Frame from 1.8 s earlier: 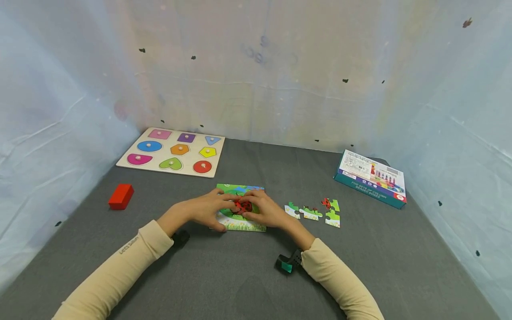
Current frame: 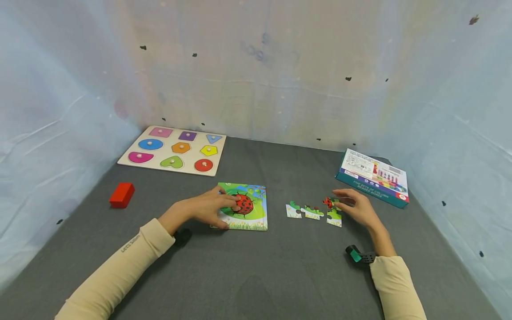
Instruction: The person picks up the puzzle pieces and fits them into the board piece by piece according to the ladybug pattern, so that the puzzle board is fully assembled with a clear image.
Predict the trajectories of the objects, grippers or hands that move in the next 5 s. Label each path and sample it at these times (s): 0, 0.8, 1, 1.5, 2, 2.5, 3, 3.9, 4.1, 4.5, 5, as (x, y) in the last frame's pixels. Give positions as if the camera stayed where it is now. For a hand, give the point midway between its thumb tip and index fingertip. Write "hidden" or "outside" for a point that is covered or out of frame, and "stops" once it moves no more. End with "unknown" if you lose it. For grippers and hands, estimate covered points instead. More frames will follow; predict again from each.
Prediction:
red and green puzzle piece: (330, 203) (332, 204) (332, 202) (313, 197) (291, 199) (264, 205) (255, 206) stops
right hand: (332, 199) (333, 204) (333, 203) (316, 199) (293, 201) (266, 207) (256, 208) (254, 208) stops

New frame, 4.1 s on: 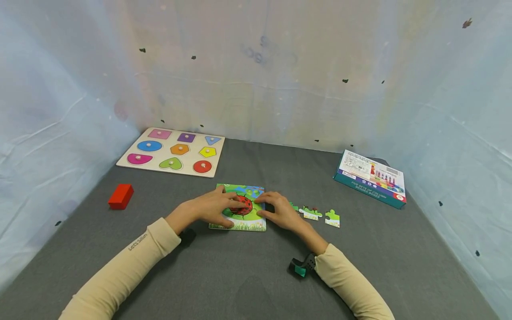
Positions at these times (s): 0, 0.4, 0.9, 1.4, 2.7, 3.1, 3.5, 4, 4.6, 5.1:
left hand: (236, 218) (236, 218) (236, 218) (236, 217) (231, 219) (228, 218) (224, 217) (218, 218) stops
right hand: (253, 209) (251, 208) (250, 208) (251, 210) (249, 220) (248, 219) (250, 218) (256, 218) (291, 212) (288, 212)

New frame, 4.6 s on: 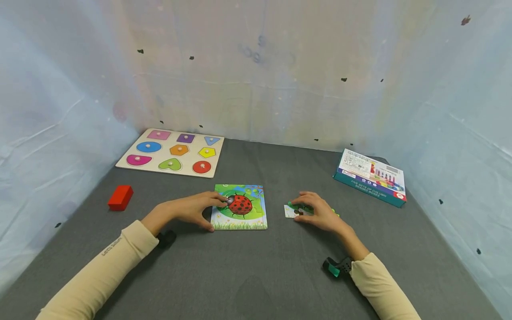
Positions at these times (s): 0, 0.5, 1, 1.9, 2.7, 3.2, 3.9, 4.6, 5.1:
white and dark green corner puzzle piece: (290, 211) (289, 210) (256, 211) (225, 216) (221, 217) stops
right hand: (291, 212) (288, 212) (256, 213) (224, 221) (220, 223) (220, 222) (219, 224) (220, 222) (237, 218)

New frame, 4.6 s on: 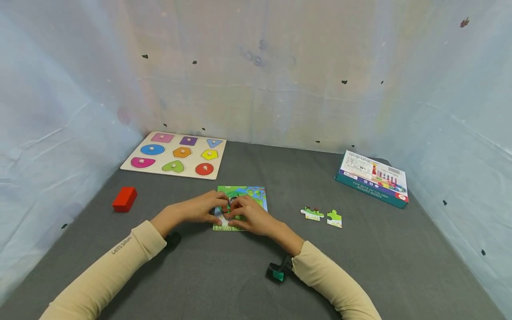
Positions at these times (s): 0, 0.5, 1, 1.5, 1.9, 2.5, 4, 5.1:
green and white edge puzzle piece with ladybug legs: (312, 213) (312, 213) (312, 213) (312, 213) (312, 214) (312, 214) (243, 218) (240, 221)
right hand: (223, 223) (239, 219) (288, 214) (308, 219) (310, 220) (311, 215) (243, 220) (238, 221)

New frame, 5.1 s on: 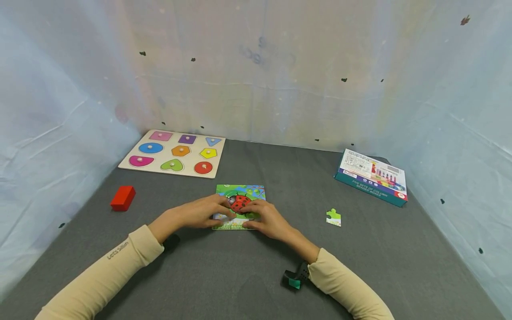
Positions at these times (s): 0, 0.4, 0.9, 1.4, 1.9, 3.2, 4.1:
left hand: (226, 222) (226, 223) (227, 222) (227, 222) (226, 223) (234, 236) (233, 231)
right hand: (238, 220) (239, 221) (249, 225) (249, 226) (248, 227) (284, 212) (335, 217)

